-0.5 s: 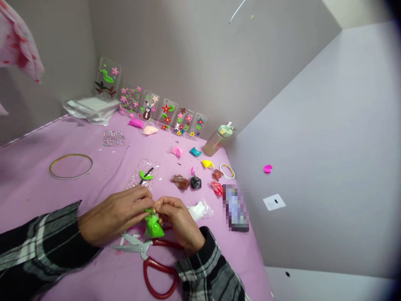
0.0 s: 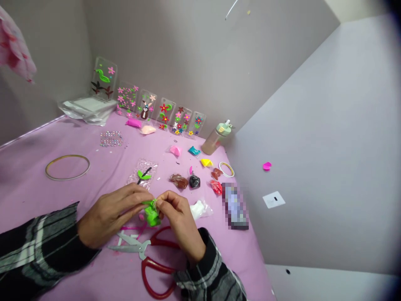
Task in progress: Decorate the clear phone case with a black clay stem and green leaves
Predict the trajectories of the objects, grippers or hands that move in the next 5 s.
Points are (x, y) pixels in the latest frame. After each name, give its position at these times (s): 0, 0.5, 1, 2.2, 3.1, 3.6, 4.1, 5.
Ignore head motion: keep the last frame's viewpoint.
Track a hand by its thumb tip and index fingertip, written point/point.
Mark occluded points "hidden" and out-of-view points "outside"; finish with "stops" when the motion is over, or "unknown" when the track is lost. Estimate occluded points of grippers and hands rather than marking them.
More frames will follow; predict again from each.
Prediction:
green clay in plastic packet: (152, 215) (154, 222) (154, 219) (146, 216) (164, 217) (160, 216) (165, 218) hidden
left hand: (141, 203)/(154, 203) (143, 205)/(154, 206) (145, 205)/(152, 211) (142, 202)/(150, 205) (145, 190)/(148, 198) (153, 200)/(155, 195) (152, 207)/(161, 202) (149, 200)/(157, 192)
right hand: (155, 203)/(157, 208) (155, 205)/(155, 209) (158, 204)/(158, 207) (146, 208)/(148, 200) (160, 198)/(156, 209) (159, 204)/(146, 197) (161, 204)/(146, 202) (159, 208)/(142, 194)

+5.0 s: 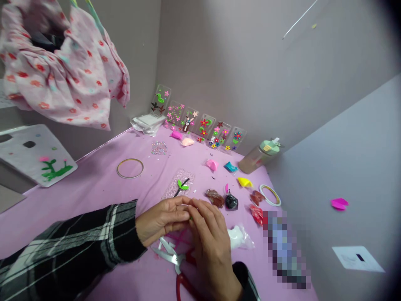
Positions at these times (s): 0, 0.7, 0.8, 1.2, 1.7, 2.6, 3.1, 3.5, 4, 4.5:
left hand: (195, 214)/(198, 207) (197, 231)/(197, 225) (198, 228)/(195, 226) (198, 220)/(194, 227) (198, 213)/(194, 231) (197, 218)/(191, 225) stops
right hand: (199, 224)/(187, 206) (195, 222)/(189, 219) (192, 221)/(189, 215) (192, 222)/(188, 213) (193, 223)/(189, 208) (195, 221)/(189, 214) (192, 223)/(188, 214) (198, 222)/(189, 211) (196, 222)/(190, 216) (198, 222)/(189, 212)

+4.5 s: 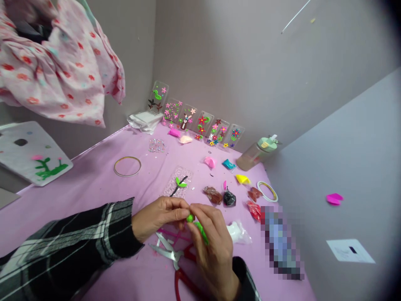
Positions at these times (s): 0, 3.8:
small green clay piece: (190, 218) (184, 208)
left hand: (195, 214)/(188, 221) (187, 198)/(188, 211)
right hand: (196, 219)/(187, 209) (222, 190)/(216, 197)

